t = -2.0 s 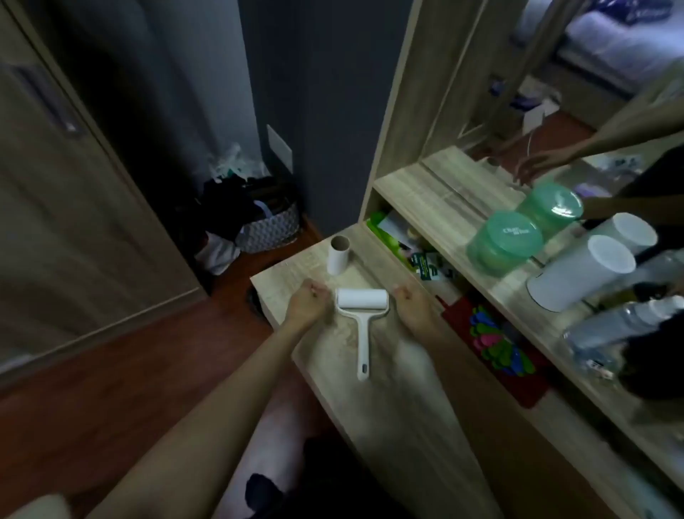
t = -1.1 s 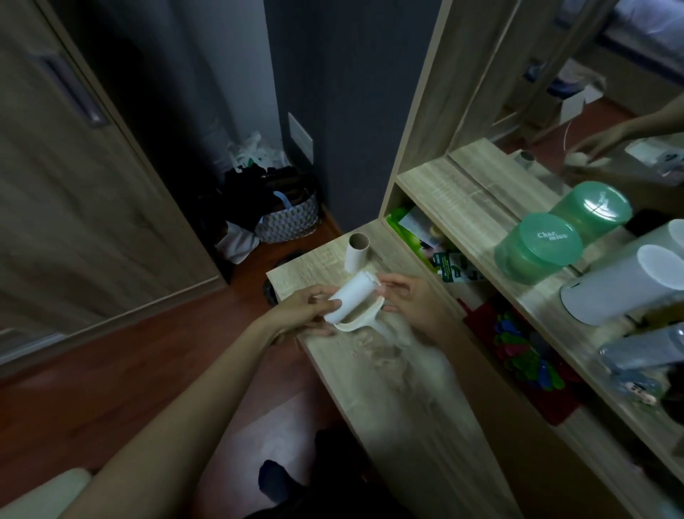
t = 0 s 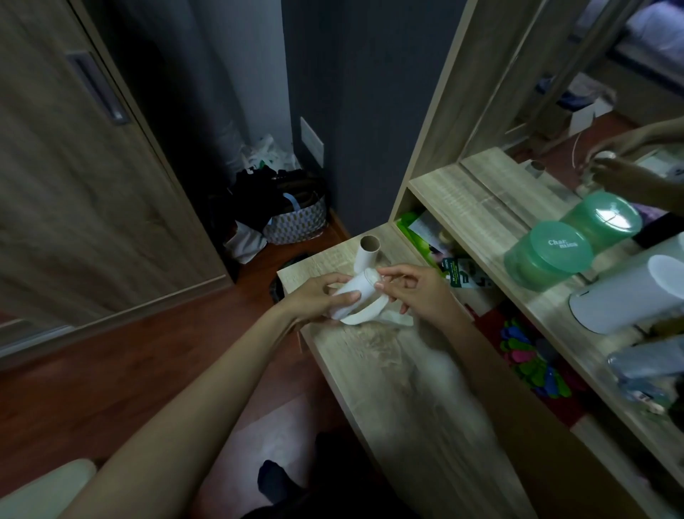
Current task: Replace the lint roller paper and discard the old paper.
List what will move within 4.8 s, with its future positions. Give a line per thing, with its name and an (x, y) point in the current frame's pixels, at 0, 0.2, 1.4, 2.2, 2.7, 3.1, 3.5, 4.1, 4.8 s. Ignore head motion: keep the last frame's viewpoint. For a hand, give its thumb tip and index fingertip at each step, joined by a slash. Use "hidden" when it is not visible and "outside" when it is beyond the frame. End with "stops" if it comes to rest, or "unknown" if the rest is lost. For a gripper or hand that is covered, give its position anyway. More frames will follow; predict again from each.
white lint roller handle: (376, 314) (377, 315) (380, 328) (376, 329) (379, 329) (382, 331) (387, 333) (387, 340) (385, 339)
white lint paper roll: (354, 293) (354, 294) (367, 296) (365, 295) (367, 294) (365, 291) (366, 292) (367, 298) (362, 290)
left hand: (359, 294)/(358, 285) (356, 308)/(354, 285) (380, 305)/(380, 265) (377, 303)/(380, 265) (379, 302)/(383, 265) (378, 299)/(378, 262) (378, 296)/(377, 265) (378, 303)/(376, 270) (372, 294)/(369, 264)
right hand: (379, 286)/(378, 269) (377, 285)/(376, 271) (391, 286)/(390, 284) (386, 283)/(383, 278) (389, 283)/(390, 283) (390, 280)/(391, 283) (387, 276)/(392, 287) (389, 291)/(385, 284) (380, 289)/(384, 284)

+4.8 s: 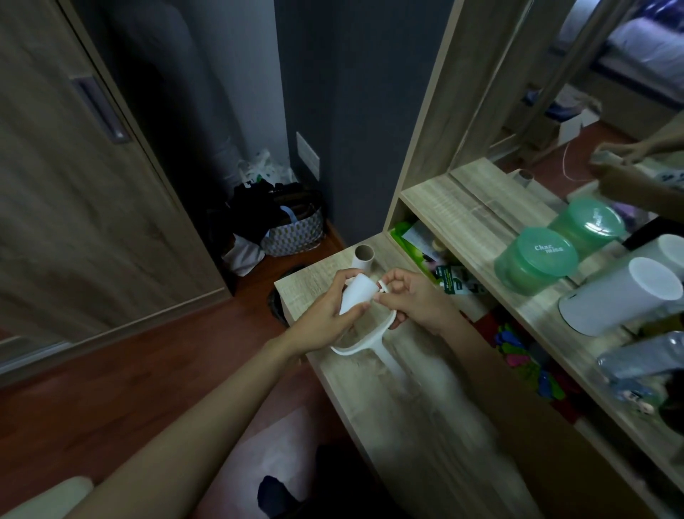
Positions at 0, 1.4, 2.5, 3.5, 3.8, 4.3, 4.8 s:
white lint roller handle: (376, 342) (403, 334) (377, 336) stops
white lint paper roll: (356, 297) (334, 303) (338, 297) (332, 285) (333, 289) stops
left hand: (366, 301)/(362, 272) (348, 291)/(336, 274) (344, 314)/(342, 288) (316, 277)/(319, 274) (317, 278)/(322, 278) stops
right hand: (373, 296)/(378, 291) (397, 302)/(400, 300) (368, 293)/(362, 293) (351, 296)/(361, 279) (350, 301)/(363, 286) (347, 303)/(362, 287) (347, 307)/(363, 289)

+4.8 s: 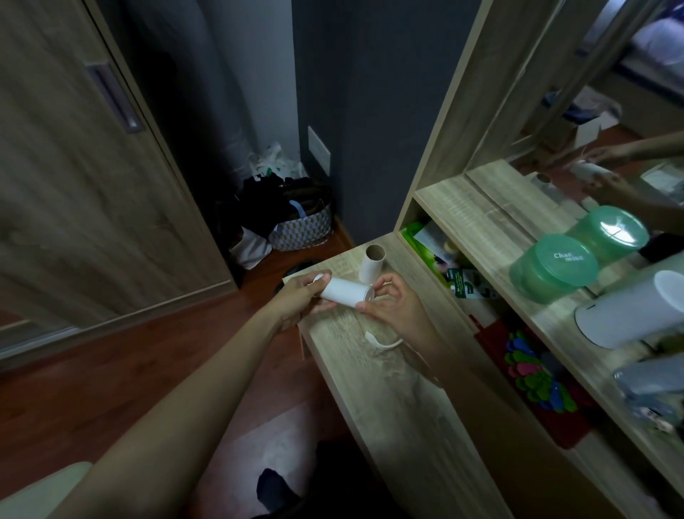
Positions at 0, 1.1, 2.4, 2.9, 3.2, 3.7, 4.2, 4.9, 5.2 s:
white lint paper roll: (344, 291) (322, 295) (346, 299) (359, 293) (362, 293) (366, 296) (366, 296) (366, 299) (368, 302)
round white end cap: (370, 296) (377, 313) hidden (369, 314) stops
left hand: (330, 277)/(335, 276) (307, 285)/(304, 284) (327, 288)/(328, 282) (346, 298)/(342, 276) (347, 301)/(338, 280) (352, 306)/(336, 291) (350, 302)/(338, 288) (348, 304)/(340, 288) (352, 307)/(343, 292)
right hand: (358, 308)/(374, 290) (374, 313)/(373, 302) (367, 295)/(364, 294) (383, 284)/(377, 283) (385, 284)/(377, 284) (389, 289)/(380, 286) stops

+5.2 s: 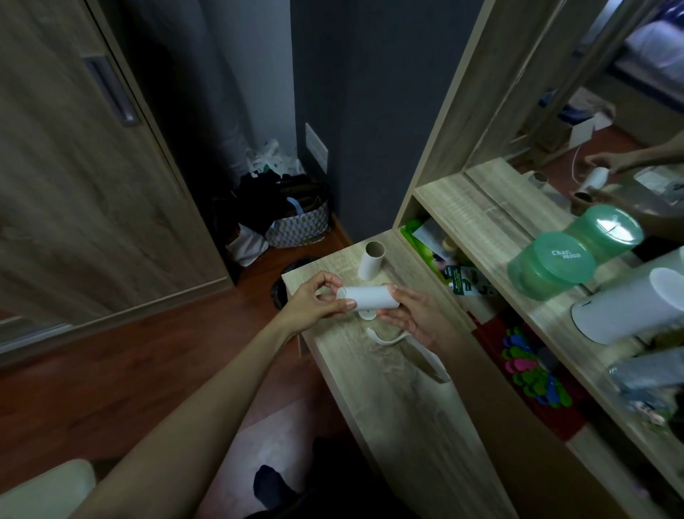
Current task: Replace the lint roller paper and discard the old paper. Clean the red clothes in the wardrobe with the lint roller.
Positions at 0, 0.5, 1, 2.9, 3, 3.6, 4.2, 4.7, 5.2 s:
white lint paper roll: (370, 297) (371, 293) (383, 290) hidden (281, 275) (293, 264) hidden hidden hidden
round white end cap: (340, 297) (329, 294) (333, 310) stops
left hand: (352, 303)/(343, 288) (340, 299)/(333, 291) (335, 305)/(336, 301) unknown
right hand: (390, 290)/(382, 289) (389, 288)/(386, 285) (403, 291)/(403, 287) (310, 253)/(316, 252) (310, 254)/(315, 252) (311, 254)/(317, 255) (334, 268)/(327, 261) (361, 308)/(371, 297) (365, 315)/(369, 302)

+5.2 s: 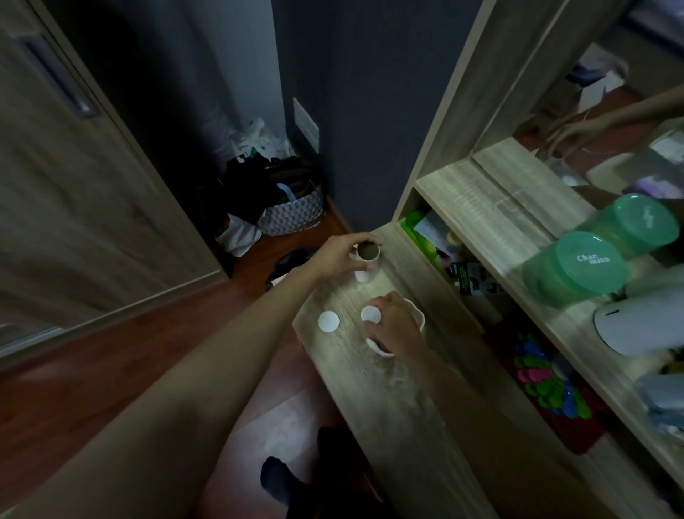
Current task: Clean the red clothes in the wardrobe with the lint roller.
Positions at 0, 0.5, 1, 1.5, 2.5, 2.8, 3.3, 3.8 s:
white lint paper roll: (366, 261) (330, 264) (324, 279) (331, 284) (376, 289) (365, 294) (362, 295) (372, 300)
round white end cap: (371, 315) (374, 276) (356, 281) hidden hidden hidden hidden hidden
round white end cap: (328, 321) (328, 321) (328, 321) (328, 321) (325, 293) (331, 289) (330, 298) hidden
left hand: (371, 269)/(380, 244) (311, 263)/(307, 247) (300, 282)/(302, 272) (310, 287)/(309, 275) (330, 298)/(324, 285) (332, 294)/(330, 279) (332, 304)/(331, 285) (356, 325)/(355, 306)
right hand: (365, 323)/(368, 307) (370, 286)/(376, 271) (355, 290)/(356, 269) (358, 291)/(361, 277) (400, 298)/(404, 285) (391, 301)/(394, 286) (386, 301)/(391, 286) (383, 292)/(392, 279)

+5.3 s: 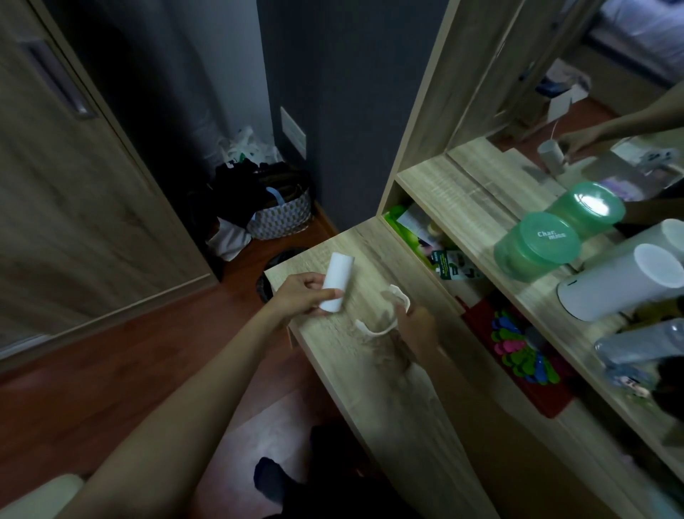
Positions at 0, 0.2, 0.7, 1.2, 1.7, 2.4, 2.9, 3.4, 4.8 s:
white lint roller handle: (397, 322) (396, 314) (384, 283) (381, 286) (383, 285) (379, 283) (376, 288) (377, 284) (369, 280)
white lint paper roll: (336, 282) (333, 273) (340, 258) (349, 265) (346, 264) (340, 262) (342, 269) stops
left hand: (340, 293)/(333, 286) (339, 285)/(332, 278) (345, 268)/(342, 264) (354, 278)/(349, 271) (352, 278)/(344, 220) (349, 269)/(337, 239) (350, 275)/(337, 247) (351, 273)/(339, 244) (347, 281)/(340, 243)
right hand: (399, 302)/(399, 320) (396, 295)/(390, 310) (389, 258)/(385, 264) (387, 260)/(384, 267) (387, 259)/(382, 267) (385, 252)/(383, 259) (382, 252)/(382, 258) (382, 246)/(382, 254) (372, 249)/(364, 268)

